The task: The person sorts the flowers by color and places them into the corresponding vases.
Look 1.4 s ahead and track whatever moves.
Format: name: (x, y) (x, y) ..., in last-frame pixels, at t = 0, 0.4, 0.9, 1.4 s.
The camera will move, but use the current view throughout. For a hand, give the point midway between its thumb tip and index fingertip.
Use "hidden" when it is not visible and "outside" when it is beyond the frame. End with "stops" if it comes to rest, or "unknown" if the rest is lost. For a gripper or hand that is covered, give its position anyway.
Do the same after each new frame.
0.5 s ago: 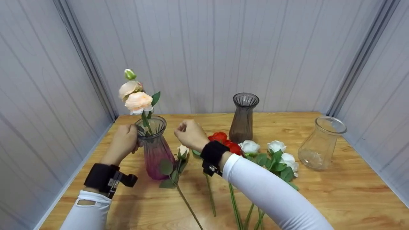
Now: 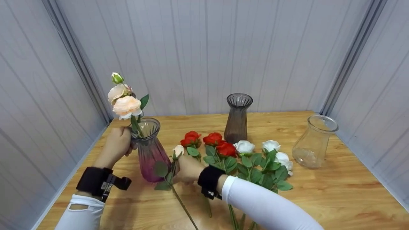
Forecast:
single cream rosebud stem: (171, 181) (171, 181) (174, 181) (179, 158)
left hand: (130, 131) (130, 128) (127, 122) (126, 122)
right hand: (175, 180) (175, 196) (177, 191) (178, 167)

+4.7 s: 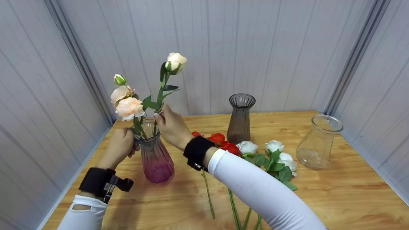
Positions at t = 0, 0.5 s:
single cream rosebud stem: (160, 102) (155, 113)
right hand: (154, 113) (152, 126)

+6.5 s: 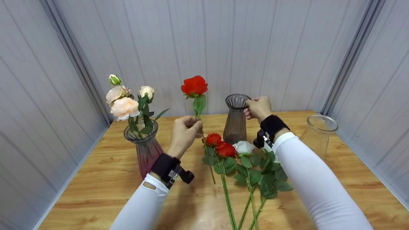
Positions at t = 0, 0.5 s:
red rose with a shorter stem: (200, 121) (189, 108)
left hand: (200, 121) (191, 109)

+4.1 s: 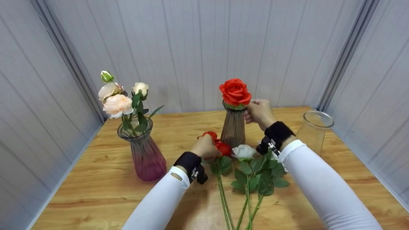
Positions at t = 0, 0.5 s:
left hand: (214, 153) (218, 170)

